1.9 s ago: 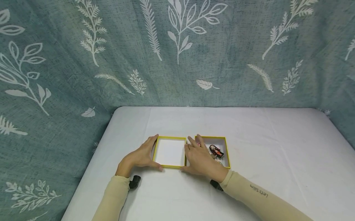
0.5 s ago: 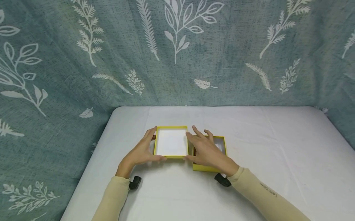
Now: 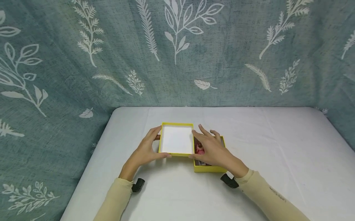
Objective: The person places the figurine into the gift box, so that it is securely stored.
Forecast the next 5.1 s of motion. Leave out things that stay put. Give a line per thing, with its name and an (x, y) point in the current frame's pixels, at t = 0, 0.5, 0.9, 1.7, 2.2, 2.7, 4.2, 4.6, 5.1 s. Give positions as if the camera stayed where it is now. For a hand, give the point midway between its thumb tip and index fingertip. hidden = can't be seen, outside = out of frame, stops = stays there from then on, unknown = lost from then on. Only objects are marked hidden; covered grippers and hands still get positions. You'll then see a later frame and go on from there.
yellow gift box lid: (177, 139) (182, 138) (192, 136) (206, 135) (207, 133) (207, 131) (210, 129) (210, 132) (210, 133)
left hand: (172, 140) (176, 139) (184, 137) (197, 137) (198, 137) (198, 136) (197, 137) (197, 140) (198, 141)
right hand: (195, 142) (200, 141) (210, 139) (224, 138) (225, 137) (225, 137) (230, 135) (231, 140) (229, 135)

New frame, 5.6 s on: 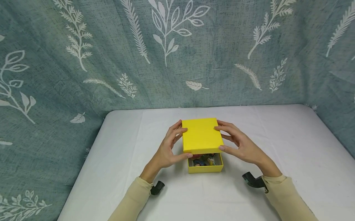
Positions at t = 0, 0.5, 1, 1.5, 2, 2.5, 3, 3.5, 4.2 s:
yellow gift box lid: (202, 135) (203, 137) (203, 139) (202, 142) (204, 146) (204, 150) (204, 151) stops
left hand: (192, 140) (193, 142) (195, 144) (195, 145) (197, 148) (197, 151) stops
right hand: (220, 137) (220, 137) (220, 140) (219, 142) (219, 146) (218, 148) (217, 149) unknown

